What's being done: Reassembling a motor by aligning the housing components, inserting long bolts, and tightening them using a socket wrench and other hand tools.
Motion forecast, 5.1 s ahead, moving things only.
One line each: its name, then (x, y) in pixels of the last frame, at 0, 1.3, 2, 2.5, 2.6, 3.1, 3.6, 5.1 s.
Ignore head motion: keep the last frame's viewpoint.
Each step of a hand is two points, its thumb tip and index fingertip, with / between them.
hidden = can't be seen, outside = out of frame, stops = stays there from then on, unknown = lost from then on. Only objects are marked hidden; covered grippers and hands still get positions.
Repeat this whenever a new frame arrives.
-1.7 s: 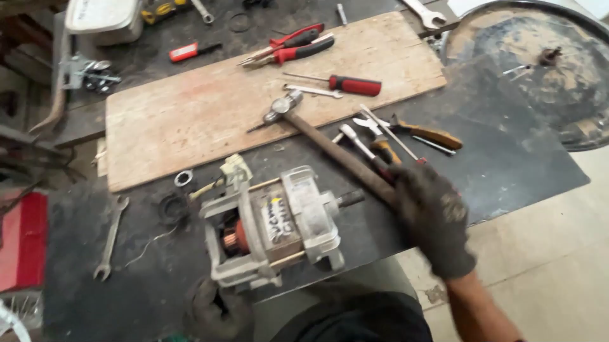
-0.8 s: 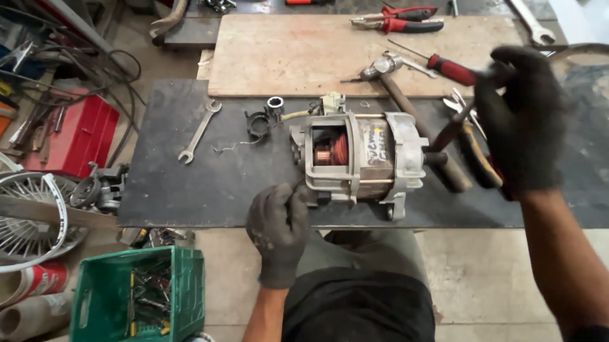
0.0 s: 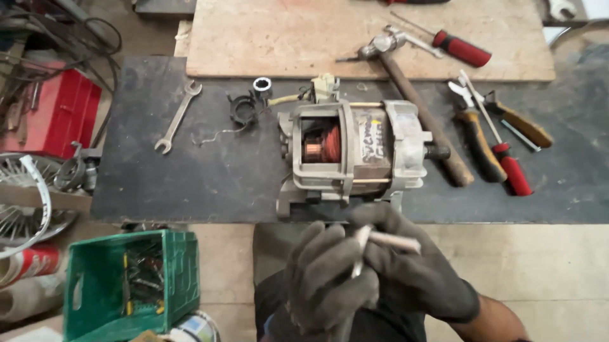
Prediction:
ratchet wrench with red and grey handle: (358, 266) (307, 229) (312, 260) (319, 251) (302, 195) (314, 199) (316, 263) (454, 222)
deep steel socket: (402, 243) (334, 183) (332, 187) (338, 191) (332, 190) (334, 185) (329, 187) (470, 193)
left hand: (368, 292)/(367, 279) (311, 228)/(320, 195) (331, 283)/(325, 224) (334, 286)/(328, 211) (301, 196)/(310, 202) (326, 193)/(321, 179) (311, 226)/(326, 217) (327, 219)/(286, 174)
right hand: (372, 253)/(354, 223) (455, 223)/(455, 214) (453, 235)/(447, 224) (455, 238)/(449, 227) (453, 237)/(448, 224) (463, 237)/(456, 224) (456, 241)/(448, 227) (429, 199)/(423, 216)

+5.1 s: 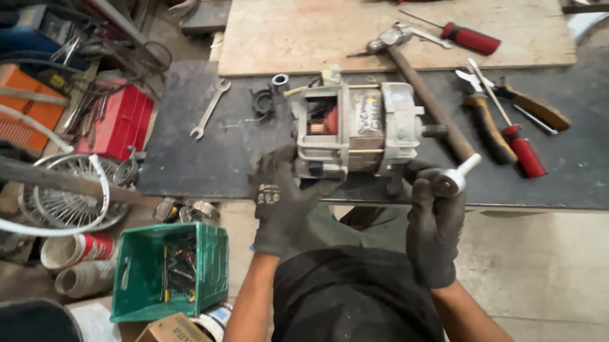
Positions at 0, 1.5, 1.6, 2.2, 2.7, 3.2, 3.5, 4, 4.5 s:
electric motor: (358, 130) (359, 138) (360, 138) (363, 136) (363, 136) (363, 136) (367, 125) (364, 121) (363, 119)
ratchet wrench with red and grey handle: (447, 185) (405, 194) (401, 194) (421, 205) (486, 319) (441, 235) (427, 212) (430, 195) (428, 212)
deep steel socket: (469, 164) (392, 172) (393, 171) (400, 174) (389, 262) (407, 186) (397, 166) (393, 162) (394, 157)
left hand: (335, 192)/(301, 154) (372, 219)/(352, 198) (370, 219)/(353, 199) (364, 228)/(354, 209) (381, 261)/(387, 243) (394, 231)/(363, 193) (401, 190)/(390, 163) (381, 177)/(386, 161) (386, 171)/(385, 167)
right hand: (425, 165)/(418, 181) (390, 205)/(395, 180) (391, 203)/(410, 188) (402, 207)/(411, 198) outside/(459, 313) (400, 209)/(420, 197) (401, 192)/(406, 170) (388, 182)/(403, 166) (393, 183)/(398, 165)

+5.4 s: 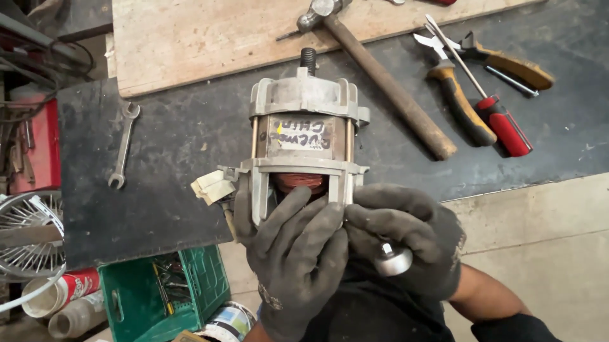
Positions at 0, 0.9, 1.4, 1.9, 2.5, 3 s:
electric motor: (303, 144) (305, 144) (313, 140) (308, 145) (278, 133) (279, 131)
ratchet wrench with red and grey handle: (394, 261) (419, 246) (442, 169) (391, 185) (349, 170) (357, 179)
deep steel socket: (349, 190) (352, 196) (358, 195) (358, 195) (358, 195) (306, 175)
left hand: (343, 225)/(339, 213) (352, 221)/(343, 213) (356, 211)/(344, 215) (352, 222)/(348, 219) (322, 199)/(310, 192) (295, 226)/(264, 178)
right hand: (354, 230)/(354, 211) (378, 225)/(362, 208) (401, 169)/(396, 141) (359, 211)/(373, 193) (318, 186)/(334, 180) (339, 199)/(340, 190)

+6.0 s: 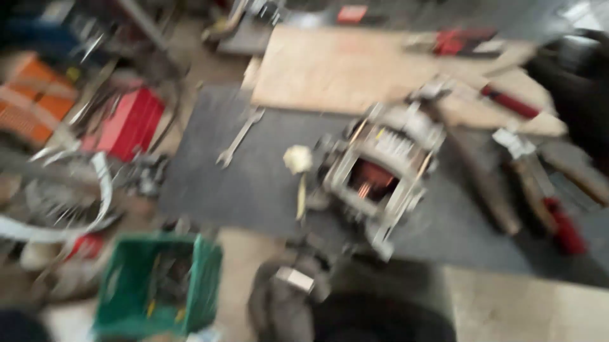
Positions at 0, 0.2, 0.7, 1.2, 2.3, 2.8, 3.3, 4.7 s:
ratchet wrench with red and grey handle: hidden hidden outside outside outside outside outside (375, 283)
deep steel socket: hidden (320, 303) outside outside (352, 312) (366, 313) (381, 337) (398, 206)
steel socket extension bar: hidden hidden outside outside outside outside outside (381, 244)
right hand: (487, 86)/(500, 91) (481, 283)/(496, 278) outside outside outside/(402, 341) outside/(438, 318) outside/(449, 323) (368, 288)/(392, 250)

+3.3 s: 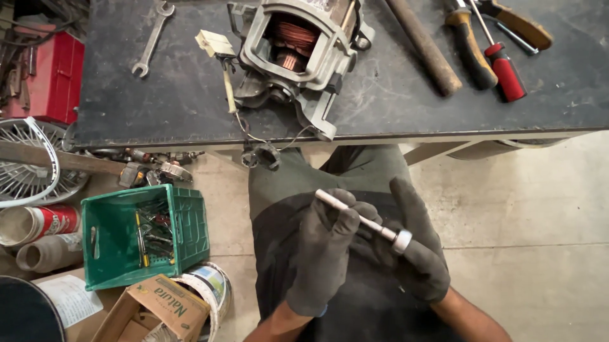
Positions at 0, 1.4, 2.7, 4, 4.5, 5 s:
ratchet wrench with red and grey handle: (402, 244) (313, 143) (309, 140) (358, 127) (343, 149) (320, 143)
deep steel socket: (329, 199) (330, 64) (332, 63) (351, 48) (335, 60) (373, 31)
steel socket extension bar: (371, 224) (317, 105) (317, 105) (342, 92) (320, 88) (364, 54)
left hand: (356, 207)/(352, 202) (312, 129)/(312, 114) (311, 119)/(309, 111) (336, 111)/(340, 136) (326, 120)/(326, 111) (339, 102)/(333, 124)
right hand: (396, 241)/(398, 179) (311, 156)/(333, 116) (304, 162)/(324, 126) unknown

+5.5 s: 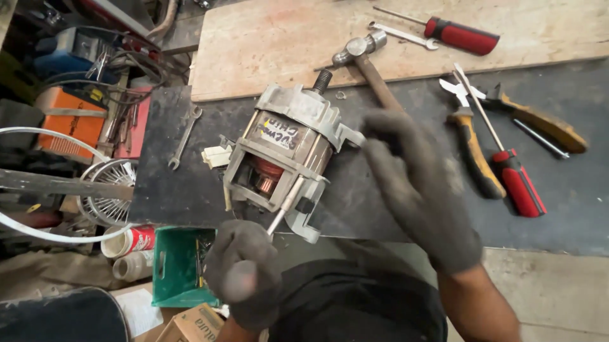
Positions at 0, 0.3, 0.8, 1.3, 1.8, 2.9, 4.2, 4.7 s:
electric motor: (284, 154) (279, 161) (270, 177) (265, 175) (263, 163) (261, 149) (242, 164) (242, 164)
ratchet wrench with red and grey handle: (242, 276) (264, 284) (214, 293) (160, 224) (209, 302) (207, 292) (281, 336) hidden
deep steel socket: (292, 194) (292, 203) (265, 221) (253, 216) (259, 211) (265, 210) (284, 281) hidden
steel socket extension bar: (276, 222) (277, 230) (243, 241) (224, 231) (231, 226) (240, 227) hidden hidden
left hand: (237, 245)/(255, 259) (273, 298)/(266, 264) (218, 252)/(224, 257) (176, 200)/(213, 241) (175, 211)/(196, 240) (221, 251)/(217, 272) (289, 304)/(293, 287) unknown
right hand: (370, 145)/(365, 124) (288, 106)/(298, 88) (308, 136)/(320, 134) (300, 149)/(318, 131) (309, 149)/(320, 126) (316, 144)/(325, 124) (261, 300)/(261, 279) (388, 249)/(367, 254)

